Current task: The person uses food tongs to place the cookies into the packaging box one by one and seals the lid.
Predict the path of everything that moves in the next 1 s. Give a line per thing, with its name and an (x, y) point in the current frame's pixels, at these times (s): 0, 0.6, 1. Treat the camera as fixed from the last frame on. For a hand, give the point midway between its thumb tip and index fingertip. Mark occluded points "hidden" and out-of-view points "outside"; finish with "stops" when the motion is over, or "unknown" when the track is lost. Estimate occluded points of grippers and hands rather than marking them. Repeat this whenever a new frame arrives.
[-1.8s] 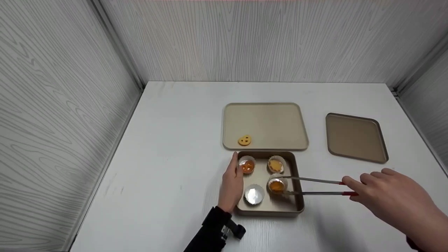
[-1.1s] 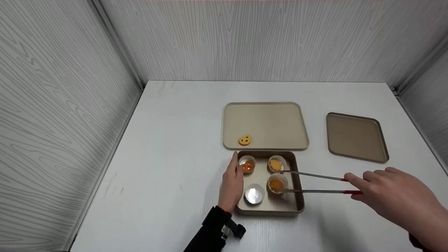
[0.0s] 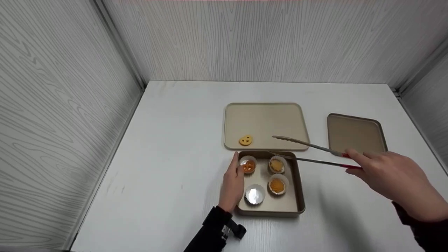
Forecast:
metal tongs with red handles: (333, 158) (321, 151) (310, 145)
right hand: (345, 159) (331, 152) (318, 147)

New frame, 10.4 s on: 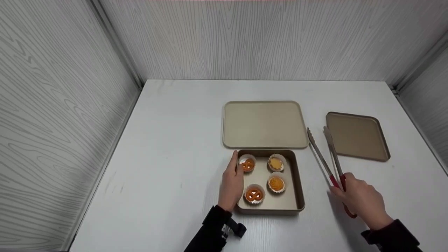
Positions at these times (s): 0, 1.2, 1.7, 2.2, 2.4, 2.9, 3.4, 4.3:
square gold tin lid: (358, 137) (358, 137) (358, 137) (358, 137) (358, 137) (358, 137) (361, 137) (365, 145)
right hand: (334, 185) (335, 174) (339, 166) (349, 156) (353, 155) (355, 152) (358, 154) (367, 164)

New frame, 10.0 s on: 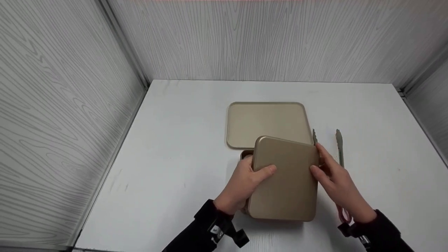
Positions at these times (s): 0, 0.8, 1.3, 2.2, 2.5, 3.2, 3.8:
square gold tin lid: (284, 179) (275, 181) (272, 182) stops
left hand: (273, 159) (248, 152) (245, 156) (241, 157) (240, 157) (240, 148) (247, 147)
right hand: (310, 151) (297, 152) (294, 154) (289, 156) (288, 156) (277, 182) (268, 204)

